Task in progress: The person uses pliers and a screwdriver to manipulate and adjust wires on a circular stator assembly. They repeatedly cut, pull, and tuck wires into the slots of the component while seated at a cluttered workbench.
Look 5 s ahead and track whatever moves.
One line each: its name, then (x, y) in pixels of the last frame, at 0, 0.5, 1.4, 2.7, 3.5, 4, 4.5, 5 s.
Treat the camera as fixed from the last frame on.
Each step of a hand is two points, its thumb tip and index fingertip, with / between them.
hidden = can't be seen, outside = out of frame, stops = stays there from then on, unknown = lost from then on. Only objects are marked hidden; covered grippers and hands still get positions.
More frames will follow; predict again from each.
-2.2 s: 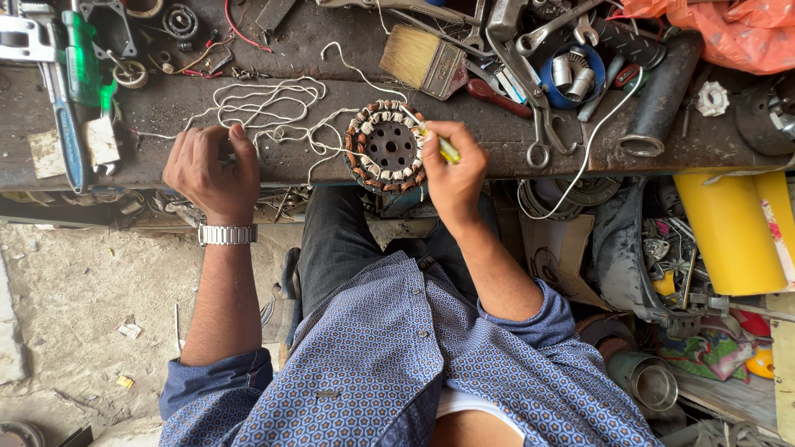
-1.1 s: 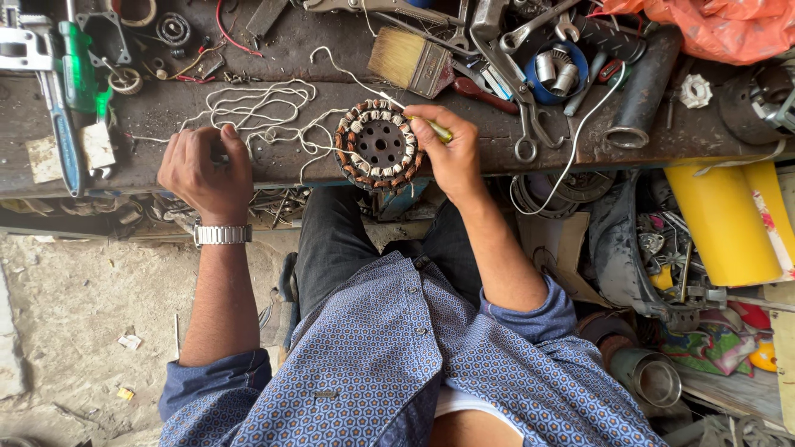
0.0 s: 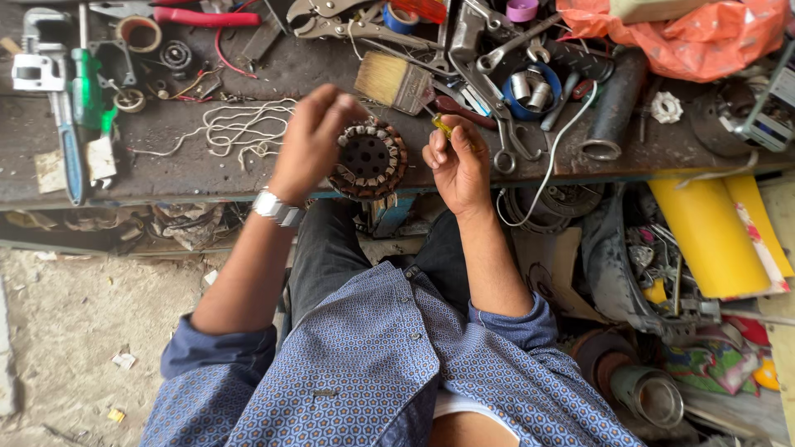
yellow-handled screwdriver: (439, 123) (434, 127) (419, 143) stops
white binding string: (368, 114) hidden hidden (359, 105) (379, 103) (343, 130) stops
left hand: (353, 99)/(357, 108) (240, 106)/(206, 60) (371, 108)/(367, 117) (367, 100)/(362, 98) (379, 112)/(382, 94) (202, 95)/(184, 65) (408, 193)/(353, 116) (392, 210)/(359, 121)
right hand: (461, 131)/(445, 121) (427, 141)/(424, 114) (413, 149)/(406, 134) (419, 148)/(413, 131) (420, 147)/(414, 131) (424, 142)/(416, 128) (415, 139)/(415, 130) (426, 132)/(423, 136)

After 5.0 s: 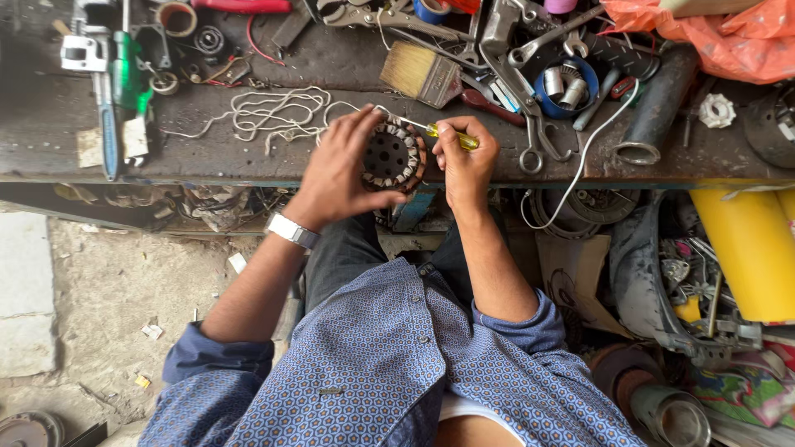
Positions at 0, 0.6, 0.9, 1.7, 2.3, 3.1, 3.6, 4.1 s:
yellow-handled screwdriver: (439, 132) (437, 132) (440, 132) (444, 140) (442, 117) (452, 134) (444, 140) (435, 152)
left hand: (402, 201)/(374, 110) (342, 136)/(312, 117) (338, 132)/(310, 123) (335, 126)/(313, 126) (329, 122)/(312, 125) stops
right hand: (442, 125)/(439, 129) (441, 125)/(437, 131) (450, 125)/(442, 129) (451, 135)/(443, 137) (451, 123)/(438, 122) (456, 132)/(451, 126) (443, 144)/(446, 132) (433, 149)/(430, 144)

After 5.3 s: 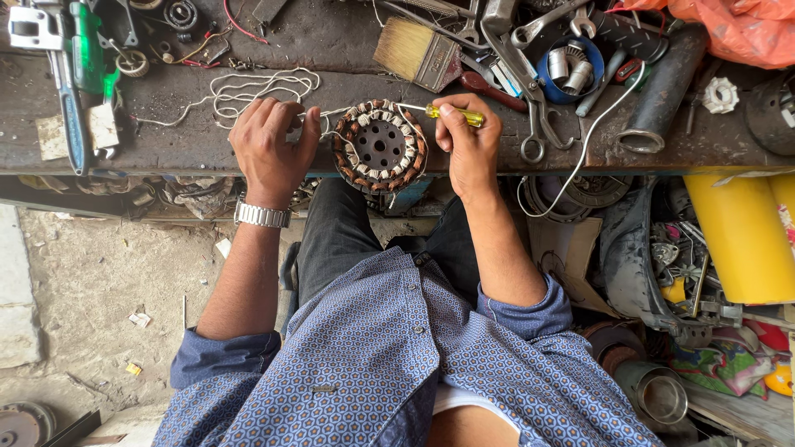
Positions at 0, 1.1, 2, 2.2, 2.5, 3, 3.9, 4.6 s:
yellow-handled screwdriver: (440, 112) (438, 94) (437, 98) (440, 108) (436, 110) (430, 117) (439, 116) (452, 117)
white binding string: (337, 112) (337, 112) (337, 112) (337, 112) (337, 112) (337, 112) (330, 113) (352, 125)
left hand: (317, 108)/(299, 115) (313, 104)/(300, 115) (317, 107)/(303, 116) (315, 108)/(302, 117) (314, 107)/(301, 116) (310, 106)/(298, 113) (341, 121)/(316, 106) (374, 121)/(361, 104)
right hand: (445, 108)/(437, 109) (436, 84)/(430, 91) (437, 92)/(434, 98) (443, 98)/(439, 103) (431, 107)/(432, 104) (407, 113)/(431, 123) (425, 104)/(441, 117) (439, 105)/(450, 119)

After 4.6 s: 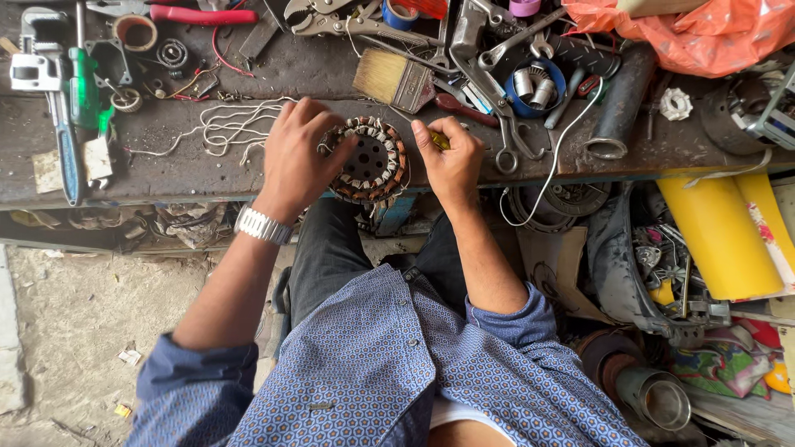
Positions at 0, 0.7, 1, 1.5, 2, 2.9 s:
white binding string: (330, 144) (358, 116) (370, 104) (367, 130) (360, 112) (359, 141)
left hand: (355, 141)/(341, 126) (371, 120)/(364, 117) (367, 92)/(363, 75) (374, 138)/(382, 118) (356, 97)/(354, 100) (351, 155)/(346, 148)

